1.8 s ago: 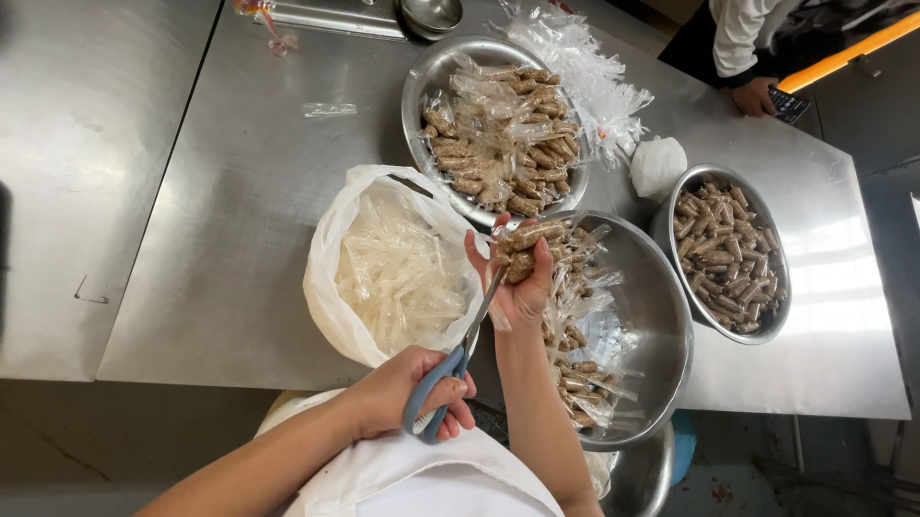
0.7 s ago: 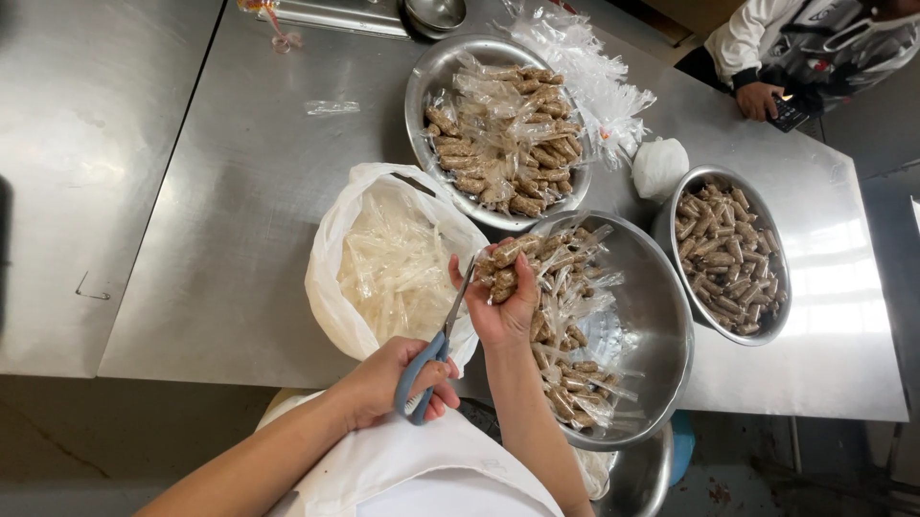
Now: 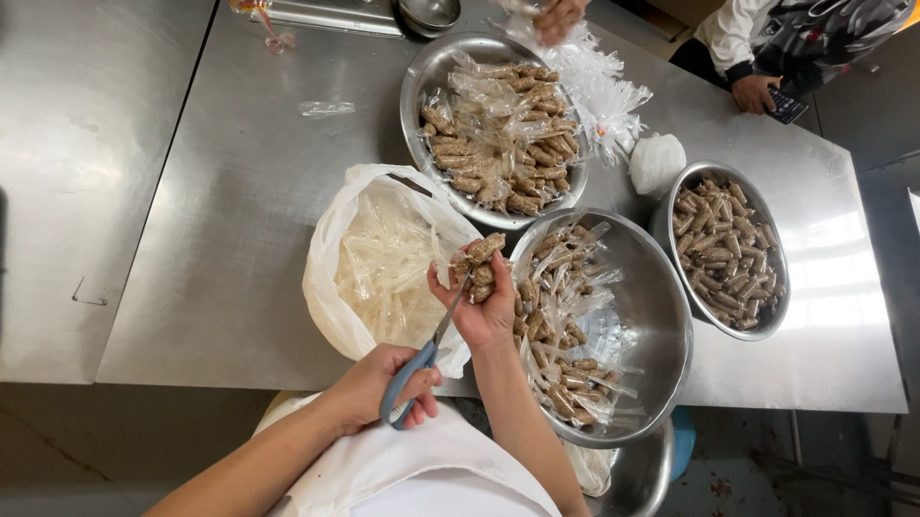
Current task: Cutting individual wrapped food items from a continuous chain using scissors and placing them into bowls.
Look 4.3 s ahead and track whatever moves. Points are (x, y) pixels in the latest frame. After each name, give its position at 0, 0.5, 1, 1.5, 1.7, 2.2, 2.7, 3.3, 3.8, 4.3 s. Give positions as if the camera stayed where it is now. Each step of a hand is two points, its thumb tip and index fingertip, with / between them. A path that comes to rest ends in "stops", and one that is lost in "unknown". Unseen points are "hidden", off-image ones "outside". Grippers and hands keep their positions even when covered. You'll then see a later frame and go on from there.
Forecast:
blue-handled scissors: (431, 346) (423, 342) (415, 342) (404, 337) (419, 350) (409, 328) (403, 271) (402, 284) (476, 296) (493, 303)
bunch of wrapped brown food rolls: (477, 267) (472, 275) (479, 270) (488, 265) (490, 265) (498, 264) (476, 278) hidden hidden hidden
left hand: (439, 374)/(438, 389) (430, 370)/(433, 386) (422, 369)/(427, 386) (416, 363)/(420, 378) (423, 381)/(427, 389) (415, 361)/(422, 366) (421, 301)/(411, 262) (428, 306)/(417, 296) (497, 318)/(486, 307) (513, 326)/(503, 311)
right hand: (492, 253)/(484, 251) (479, 263)/(477, 261) (490, 256)/(490, 256) (500, 251)/(500, 251) (503, 250)/(503, 250) (520, 255)/(508, 245) (499, 269)/(480, 259) (623, 324)/(619, 316) (592, 345)/(596, 343) (582, 317)/(584, 292)

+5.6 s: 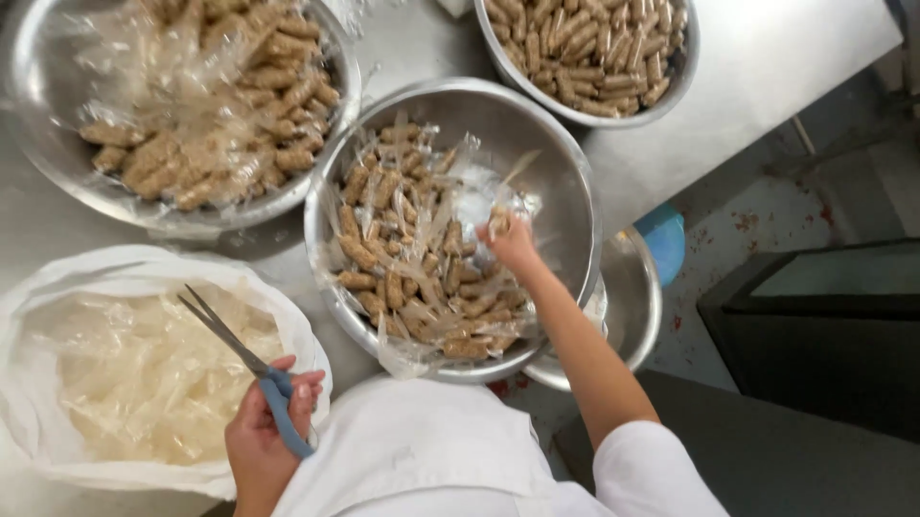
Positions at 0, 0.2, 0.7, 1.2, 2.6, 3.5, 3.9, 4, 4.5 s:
blue-handled scissors: (264, 373) (265, 374) (261, 374) (265, 370) (217, 432) (145, 502) (137, 510) outside outside
bunch of wrapped brown food rolls: (499, 223) (457, 278) (471, 254) (476, 249) (512, 212) (229, 354) (222, 358) (222, 350) (207, 350)
left hand: (301, 389)/(299, 372) (305, 391)/(302, 374) (299, 388)/(296, 371) (301, 384)/(298, 368) (255, 459)/(246, 427) outside outside outside outside
right hand: (477, 230)/(487, 225) (449, 284)/(462, 268) (483, 261)/(476, 253) (490, 263)/(478, 250) (488, 218)/(515, 201) (232, 379)/(215, 341) (238, 374)/(211, 347) (239, 363)/(209, 337) (224, 360)/(195, 335)

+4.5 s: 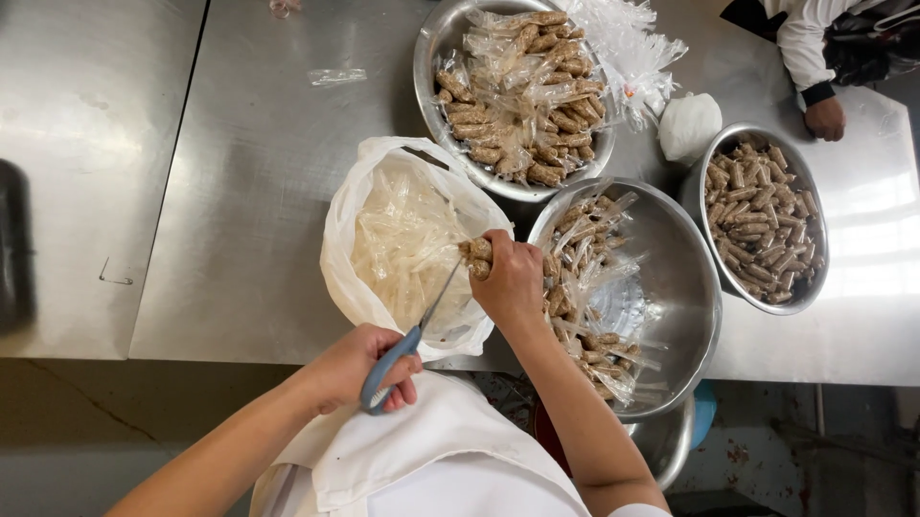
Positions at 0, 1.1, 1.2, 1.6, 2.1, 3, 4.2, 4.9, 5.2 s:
blue-handled scissors: (417, 332) (401, 337) (403, 338) (408, 322) (463, 346) (452, 340) (431, 325) (438, 332) (430, 328)
bunch of wrapped brown food rolls: (479, 257) (475, 276) (472, 276) (519, 239) (524, 233) (515, 244) (503, 250) (507, 256) (513, 260)
left hand: (417, 370)/(418, 379) (397, 377)/(395, 383) (398, 379)/(395, 381) (418, 370)/(429, 372) (471, 379)/(469, 396) (461, 371)/(456, 385) (440, 352)/(440, 371) (441, 369)/(440, 371) (439, 355)/(437, 363)
right hand: (478, 271)/(486, 243) (489, 277)/(475, 258) (488, 277)/(472, 259) (506, 241)/(514, 225) (530, 225)/(529, 220) (527, 230)/(520, 229) (506, 242)/(509, 238) (519, 243)/(512, 246) (517, 247)/(516, 250)

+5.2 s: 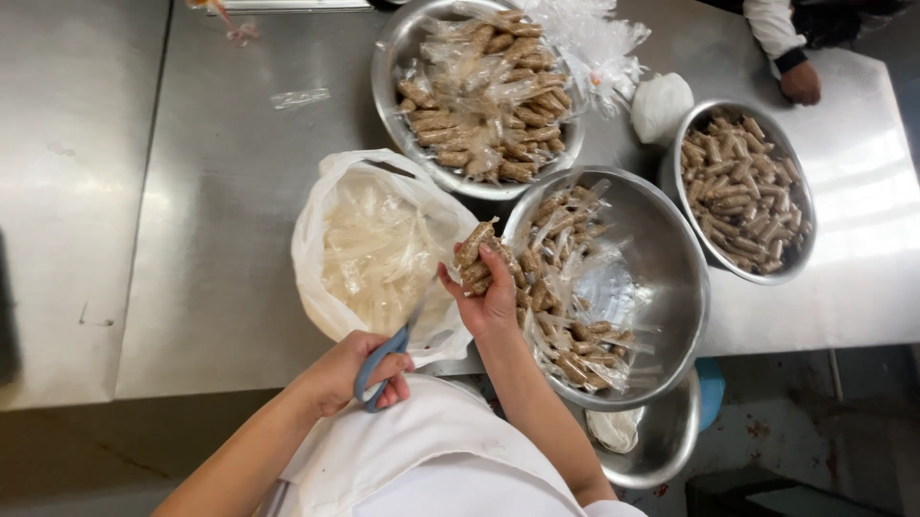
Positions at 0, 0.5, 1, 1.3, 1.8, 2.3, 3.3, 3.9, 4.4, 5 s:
blue-handled scissors: (401, 335) (285, 276) (266, 221) (276, 242) (328, 140) (267, 195) (330, 233) (335, 261) (393, 259) (408, 284)
white plastic bag of wrapper scraps: (382, 254) (382, 254) (392, 251) (382, 266) (367, 269) (353, 263) stops
left hand: (412, 360)/(412, 368) (304, 305)/(295, 280) (296, 252)/(268, 226) (289, 271)/(263, 239) (331, 179)/(313, 145) (303, 235)/(287, 198) (361, 267)/(330, 231) (367, 298)/(340, 264) (418, 291)/(395, 254) (437, 313)/(410, 285)
right hand: (484, 245)/(484, 248) (652, 204)/(656, 185) (493, 228)/(494, 225) (442, 242)/(447, 221) (346, 317)/(337, 276) (506, 247)/(496, 236) (411, 270)/(392, 259) (571, 280)/(567, 268) (635, 303)/(642, 284) (612, 280)/(616, 270)

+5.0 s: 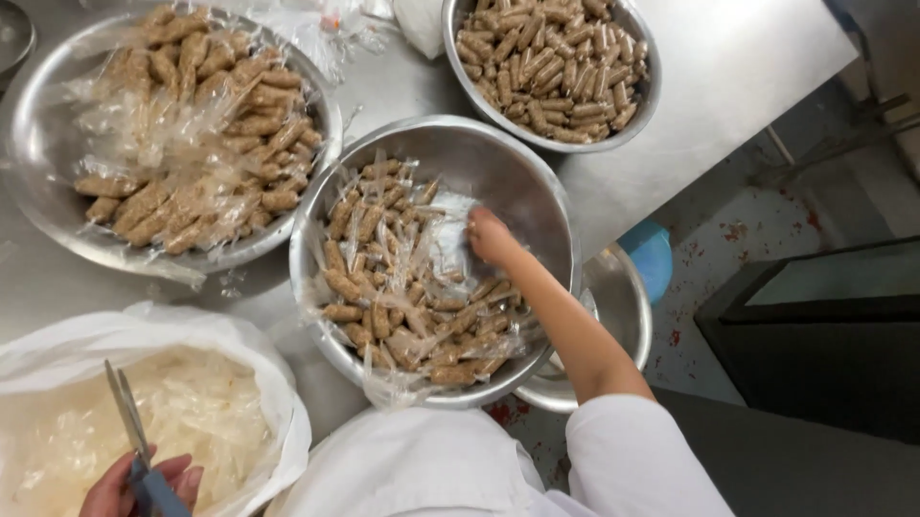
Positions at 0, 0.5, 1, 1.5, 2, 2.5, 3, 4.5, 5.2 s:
blue-handled scissors: (142, 462) (212, 407) (189, 433) (214, 425) (248, 406) (239, 407) (198, 512) outside outside
bunch of wrapped brown food rolls: hidden (447, 275) (504, 251) (443, 281) (466, 319) (357, 224) (432, 221) (188, 421) (171, 423)
left hand: (202, 467)/(159, 452) (251, 432)/(202, 399) (235, 451)/(189, 423) (252, 444)/(211, 417) (270, 436)/(241, 404) (264, 443)/(227, 407) outside/(221, 482) outside outside
right hand: (469, 235)/(470, 221) (463, 290)/(446, 274) (486, 278)/(487, 268) (457, 292)/(435, 272) (488, 336)/(453, 300) (383, 234)/(360, 225) (411, 226)/(414, 210) (212, 438)/(183, 410) (200, 435)/(173, 415)

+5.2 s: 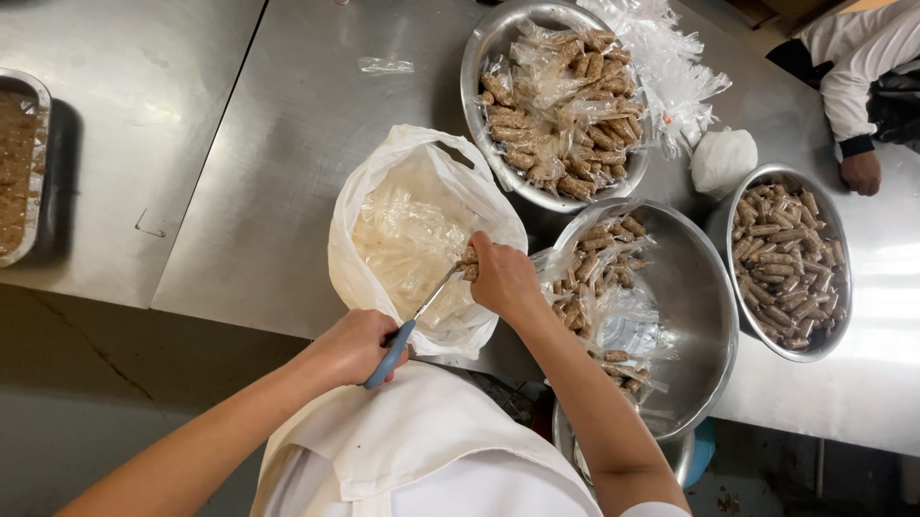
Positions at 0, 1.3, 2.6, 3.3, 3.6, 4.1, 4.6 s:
blue-handled scissors: (410, 325) (399, 315) (455, 318) (456, 310) (449, 319) (439, 318) (400, 301)
bunch of wrapped brown food rolls: (473, 261) (462, 271) (534, 224) (519, 241) (513, 243) (501, 249) (541, 284)
left hand: (406, 359)/(395, 364) (395, 350)/(389, 355) (468, 351)/(465, 369) (467, 339)/(465, 358) (454, 349)/(459, 366) (446, 347)/(452, 362) (406, 328)/(411, 336)
right hand: (484, 285)/(476, 258) (472, 289)/(456, 264) (535, 217)/(538, 199) (522, 234)/(525, 217) (513, 237)/(516, 221) (500, 244)/(500, 227) (543, 274)/(540, 266)

